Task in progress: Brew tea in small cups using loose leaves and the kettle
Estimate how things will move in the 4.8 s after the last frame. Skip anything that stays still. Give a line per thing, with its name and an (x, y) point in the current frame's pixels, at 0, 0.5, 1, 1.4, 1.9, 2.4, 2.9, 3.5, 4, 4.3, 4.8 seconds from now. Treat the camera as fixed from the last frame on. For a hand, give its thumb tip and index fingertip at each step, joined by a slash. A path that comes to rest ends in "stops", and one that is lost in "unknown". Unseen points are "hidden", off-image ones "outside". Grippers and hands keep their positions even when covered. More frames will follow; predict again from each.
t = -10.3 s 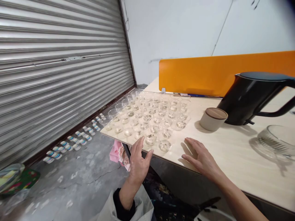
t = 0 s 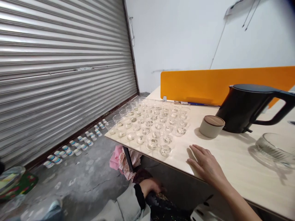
right hand: (189, 158)/(189, 147) (189, 158)/(189, 147) (189, 158)/(188, 147) (189, 158)/(188, 147) (201, 158)/(199, 147) (230, 167)/(232, 157) (226, 168)/(226, 157) stops

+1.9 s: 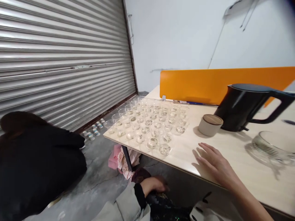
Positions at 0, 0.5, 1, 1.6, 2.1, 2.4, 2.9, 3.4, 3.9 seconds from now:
left hand: (172, 195)/(170, 190) (201, 170)/(203, 163) (207, 162)/(193, 144) (206, 162)/(191, 143) (204, 163)/(190, 144) (203, 162)/(190, 144) stops
right hand: (199, 156)/(198, 145) (228, 164)/(229, 154) (224, 165)/(224, 155) (224, 166)/(224, 155) (224, 165)/(224, 155) (223, 165)/(223, 155) (223, 166)/(223, 155) (222, 165)/(223, 155) (220, 166)/(221, 153)

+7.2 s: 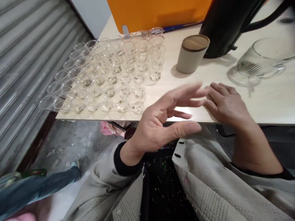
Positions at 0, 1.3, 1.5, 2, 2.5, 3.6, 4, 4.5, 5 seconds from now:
left hand: (196, 119)/(201, 95) (176, 107)/(174, 96) (176, 107)/(175, 96) (176, 108)/(174, 97) (176, 108)/(175, 98) (176, 109)/(175, 99) (176, 109)/(175, 99) (176, 108)/(176, 98) (178, 107)/(178, 98)
right hand: (203, 101)/(204, 88) (241, 110)/(238, 98) (249, 109)/(242, 103) (253, 111)/(246, 111) outside outside outside outside outside

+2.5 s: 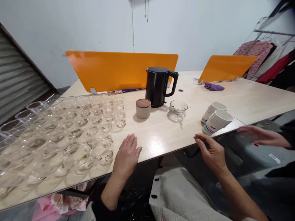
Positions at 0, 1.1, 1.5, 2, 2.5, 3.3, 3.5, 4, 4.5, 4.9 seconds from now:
white paper cup with blue stripes: hidden hidden hidden hidden hidden (207, 114) (210, 114) (215, 110) (211, 114) (218, 110)
stack of striped paper cups: (217, 122) (217, 122) (210, 121) (207, 121) (206, 122) (207, 118) (209, 117) (207, 119) hidden hidden
left hand: (140, 147)/(137, 138) (140, 147)/(138, 138) (140, 147)/(138, 138) (140, 146)/(138, 138) (141, 145)/(140, 138) (211, 130)/(201, 115) (212, 128)/(203, 117) (214, 129)/(202, 117) (217, 124)/(204, 108) (232, 122)/(212, 101)
right hand: (197, 140)/(196, 136) (204, 129)/(208, 126) (216, 120)/(213, 114) (214, 117)/(211, 118) (212, 117)/(209, 117) (209, 119)/(207, 121) (212, 119)/(209, 120) (221, 112)/(218, 113) (218, 115)/(214, 116) (226, 114)/(222, 114)

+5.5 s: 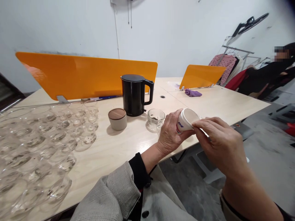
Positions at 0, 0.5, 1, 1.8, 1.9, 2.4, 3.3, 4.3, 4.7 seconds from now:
white paper cup with blue stripes: (186, 121) (184, 126) (161, 141) (157, 144) (157, 144) (154, 143) (148, 145) stops
left hand: (198, 130)/(185, 110) (195, 139)/(183, 115) (159, 151)/(160, 142) (150, 153)/(153, 149) (150, 154)/(153, 149) (149, 154)/(150, 147) (146, 151)/(148, 150) (149, 148)/(149, 151) (149, 147)/(149, 150)
right hand: (195, 129)/(190, 126) (193, 132)/(189, 131) (169, 145)/(166, 147) (155, 147)/(157, 154) (154, 148)/(156, 154) (153, 149)/(153, 152) (152, 151)/(150, 135) (151, 149)/(149, 133) (151, 148)/(149, 133)

